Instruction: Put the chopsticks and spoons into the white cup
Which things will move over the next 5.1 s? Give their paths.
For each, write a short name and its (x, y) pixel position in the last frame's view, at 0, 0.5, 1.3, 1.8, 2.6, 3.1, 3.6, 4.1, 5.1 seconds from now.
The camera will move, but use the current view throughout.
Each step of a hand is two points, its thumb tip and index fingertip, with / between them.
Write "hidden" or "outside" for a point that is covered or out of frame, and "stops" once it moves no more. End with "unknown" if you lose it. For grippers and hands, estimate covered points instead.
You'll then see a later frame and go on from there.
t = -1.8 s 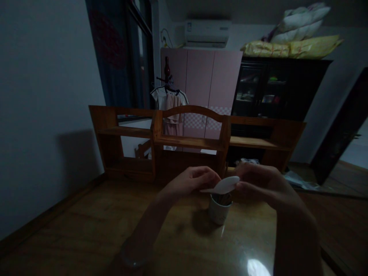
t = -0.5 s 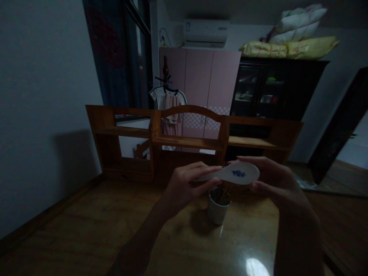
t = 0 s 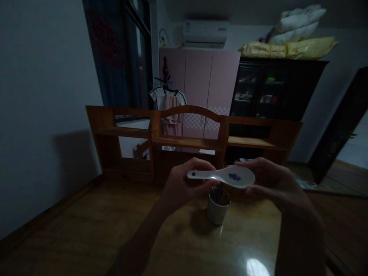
white ceramic spoon with blue pattern: (225, 176) (225, 176) (232, 173) (231, 173) (231, 171) (229, 171) (227, 174) (225, 173) (229, 178)
left hand: (218, 184)/(213, 171) (211, 183)/(212, 171) (193, 175)/(197, 165) (194, 175)/(198, 166) (197, 173)/(199, 165) (202, 173)/(198, 166) (210, 179)/(195, 171) (214, 179)/(196, 171) (201, 184)/(204, 177)
right hand: (244, 191)/(240, 166) (245, 192)/(240, 166) (252, 188)/(251, 165) (249, 187)/(248, 164) (249, 186)/(248, 164) (247, 187)/(246, 163) (245, 190)/(244, 166) (242, 190)/(242, 166) (247, 193)/(245, 169)

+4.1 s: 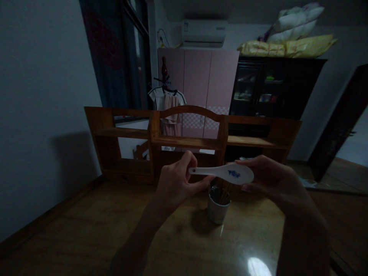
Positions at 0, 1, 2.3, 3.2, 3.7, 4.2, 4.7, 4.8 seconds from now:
white ceramic spoon with blue pattern: (225, 172) (228, 177) (231, 178) (223, 194) (218, 196) (216, 199) stops
left hand: (214, 179)/(195, 171) (200, 184)/(203, 177) (211, 191)/(209, 182) (184, 154)/(189, 156) (179, 156)/(186, 157) (170, 155)/(178, 158) stops
right hand: (242, 189)/(241, 165) (246, 192)/(244, 168) (254, 179)/(245, 163) (225, 183)/(229, 187) (216, 188)/(220, 191) (217, 197)/(220, 200) (222, 200)/(222, 202) (223, 201)/(222, 203)

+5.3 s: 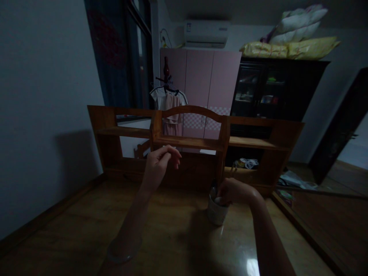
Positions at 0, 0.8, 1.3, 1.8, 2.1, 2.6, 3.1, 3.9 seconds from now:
left hand: (172, 155)/(180, 158) (171, 154)/(179, 158) (170, 154)/(179, 157) (170, 154)/(178, 157) (172, 155)/(179, 158) (174, 157)/(182, 159) (177, 164)/(188, 164) (213, 195)/(212, 181)
right hand: (223, 202)/(221, 203) (214, 196)/(219, 202) (215, 197)/(223, 202) (217, 189)/(224, 198) (236, 159)/(240, 172) (274, 154)/(270, 165) (264, 159)/(262, 169) (259, 160)/(258, 170)

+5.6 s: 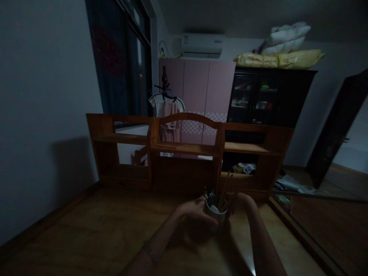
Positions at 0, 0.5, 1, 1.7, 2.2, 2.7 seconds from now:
white cup: (215, 217) (213, 218) (215, 220) (210, 233) (207, 237) (202, 236)
bunch of wooden chopsticks and metal spoons: (221, 195) (220, 197) (219, 201) (190, 217) (184, 218) (179, 219)
left hand: (216, 226)/(217, 200) (216, 224)/(217, 201) (216, 227)/(217, 201) (198, 213)/(203, 211) (200, 227)/(198, 208) (194, 226)/(195, 214)
right hand: (228, 218)/(224, 210) (226, 223)/(219, 210) (215, 233)/(213, 207) (207, 241)/(210, 213) (209, 241)/(207, 212) (208, 241)/(205, 214)

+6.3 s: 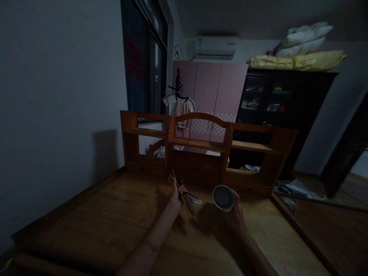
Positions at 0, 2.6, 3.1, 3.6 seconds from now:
white ceramic spoon with blue pattern: (193, 199) hidden (113, 207) (113, 207)
white cup: (224, 199) (224, 199) (172, 185) (152, 179)
bunch of wooden chopsticks and metal spoons: (184, 196) hidden (113, 210) (113, 210)
right hand: (222, 204)/(230, 190) (221, 207)/(229, 191) (167, 191)/(177, 177) (143, 186)/(158, 170)

